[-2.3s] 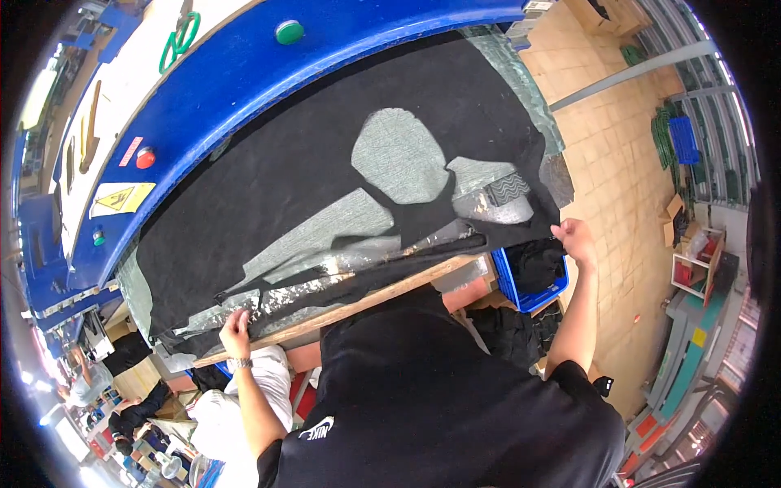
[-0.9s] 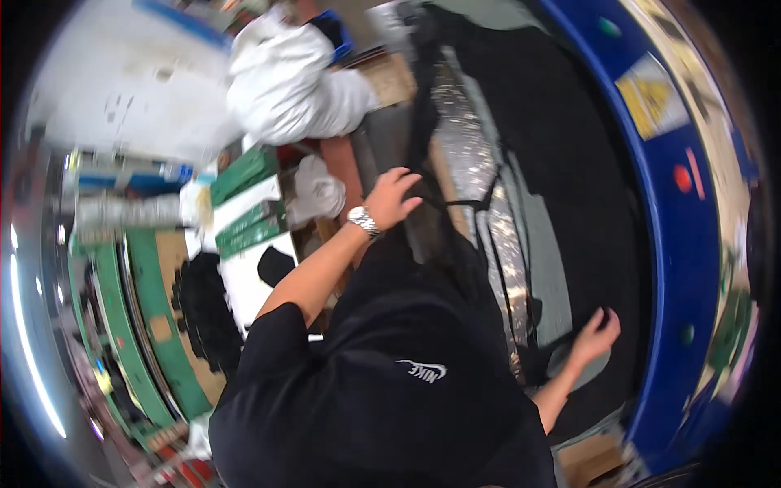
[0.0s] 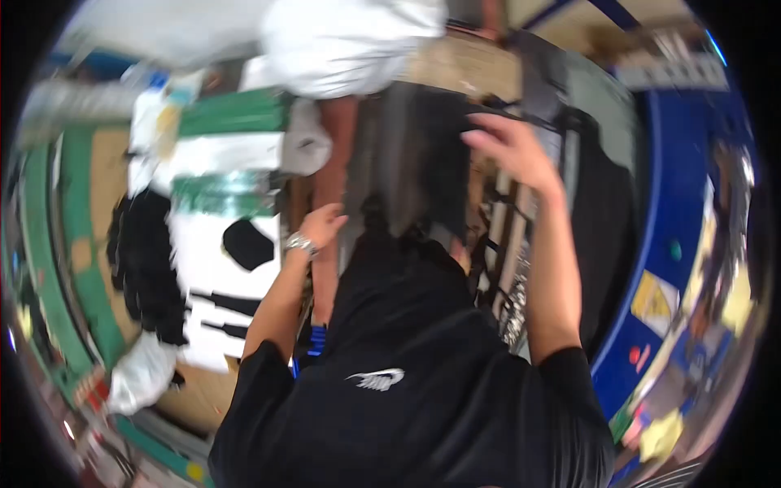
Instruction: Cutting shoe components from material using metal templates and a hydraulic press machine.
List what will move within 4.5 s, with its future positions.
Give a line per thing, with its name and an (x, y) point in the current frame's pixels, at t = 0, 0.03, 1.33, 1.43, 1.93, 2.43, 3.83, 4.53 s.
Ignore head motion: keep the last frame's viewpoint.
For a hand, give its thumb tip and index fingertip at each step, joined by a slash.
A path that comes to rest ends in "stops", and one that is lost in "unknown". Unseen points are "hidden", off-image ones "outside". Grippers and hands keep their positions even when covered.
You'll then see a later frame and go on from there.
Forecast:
large black leather sheet: (604, 232) (604, 232) hidden hidden hidden hidden (574, 273) (556, 244)
long green metal cutting die: hidden hidden (214, 174) (214, 174) (218, 168) (216, 154) (539, 278) (602, 270)
long green metal cutting die: hidden hidden (215, 186) (215, 186) (224, 177) (218, 166) (530, 272) (531, 280)
left hand: (348, 215)/(343, 202) (345, 213)/(339, 201) (298, 232)/(300, 228) (291, 233)/(294, 230) (315, 292)/(319, 291) (260, 245)/(262, 239) (547, 132)/(560, 114) (562, 110)/(566, 106)
right hand: (503, 133)/(503, 120) (490, 142)/(495, 124) (354, 107)/(354, 91) (285, 134)/(283, 121) (222, 171)/(229, 166) (237, 167)/(239, 159) (532, 296)/(531, 292) (587, 295)/(590, 293)

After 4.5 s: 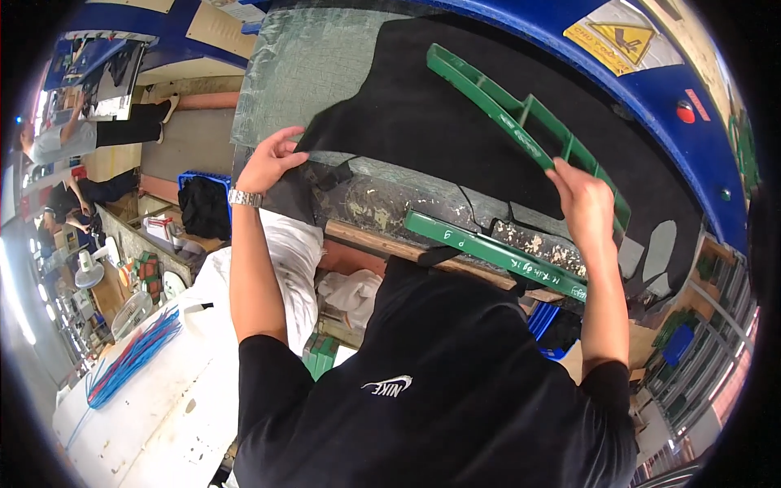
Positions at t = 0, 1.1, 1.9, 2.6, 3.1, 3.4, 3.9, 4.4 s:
large black leather sheet: (488, 140) (514, 103) (515, 118) (515, 118) (515, 118) (515, 118) (524, 118) (518, 90)
long green metal cutting die: (527, 128) (520, 145) (479, 155) (493, 165) (477, 165) (475, 159) stops
long green metal cutting die: (500, 254) (500, 254) (500, 254) (500, 254) (500, 254) (500, 254) (507, 241) (507, 197)
left hand: (303, 154)/(300, 133) (317, 120)/(305, 117) (315, 128)/(316, 111) (326, 135)/(327, 110) (331, 147)/(331, 126) (309, 140)/(304, 127) (309, 118)/(300, 117) (333, 118)/(339, 111)
right hand: (554, 176)/(555, 166) (572, 204)/(598, 160) (547, 206)/(580, 166) (558, 222)/(564, 207) (566, 223)/(569, 205) (557, 268)/(567, 240) (560, 259)/(562, 241) (579, 203)/(576, 190)

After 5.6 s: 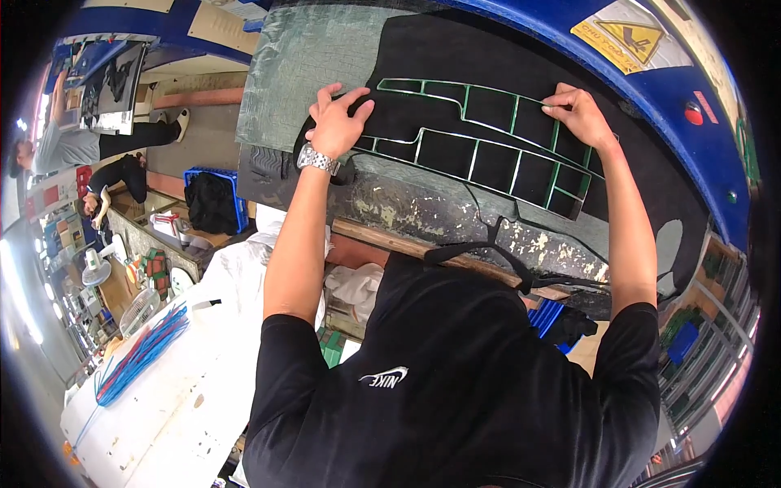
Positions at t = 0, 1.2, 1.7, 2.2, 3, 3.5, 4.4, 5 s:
long green metal cutting die: (473, 161) (473, 161) (473, 161) (473, 161) hidden hidden (463, 145) (486, 203)
sliding press table with grey-green cutting mat: (464, 189) (464, 189) (464, 189) (464, 189) (480, 117) (516, 125) (457, 161) (457, 161)
left hand: (371, 109)/(368, 93) (363, 114)/(358, 94) (374, 111)/(374, 95) (351, 102)/(345, 84) (445, 153)/(436, 143) (446, 148)/(437, 136) (342, 126)/(345, 123) (367, 144)/(351, 139)
right hand: (546, 111)/(543, 104) (604, 162)/(604, 158) (611, 162)/(611, 158) (617, 163)/(621, 158) (519, 126)/(523, 129) (530, 203)/(550, 193) (468, 179)/(480, 167) (516, 257)/(540, 267)

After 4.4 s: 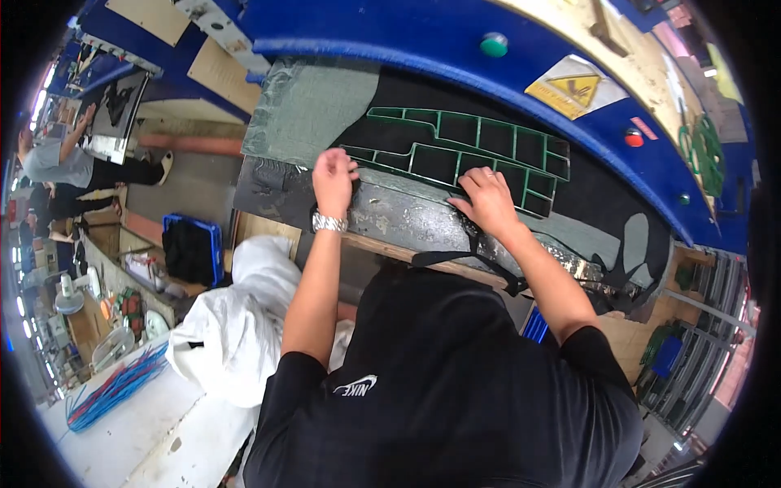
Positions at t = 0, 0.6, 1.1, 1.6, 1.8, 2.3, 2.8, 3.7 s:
long green metal cutting die: (454, 168) (481, 210) (475, 250) stops
long green metal cutting die: (478, 133) (478, 133) (478, 133) (478, 133) (478, 133) (478, 133) (476, 103) (505, 191)
long black leather cut piece: hidden hidden (462, 163) (405, 137) (354, 147) (306, 162) stops
long black leather cut piece: hidden hidden hidden hidden hidden hidden (459, 136) (514, 129)
left hand: (347, 155)/(349, 154) (369, 172)/(354, 168) (435, 134)/(434, 124) (438, 206)/(430, 186) (372, 233)/(367, 213) (277, 250)/(266, 242) (392, 146)/(382, 134) (487, 99)/(480, 77)
right hand: (460, 198)/(470, 186) (513, 253)/(536, 254) (483, 228)/(496, 209) (361, 48)/(369, 40) outside/(346, 5) (409, 112)/(408, 85) (506, 146)/(499, 96) (491, 96)/(501, 88)

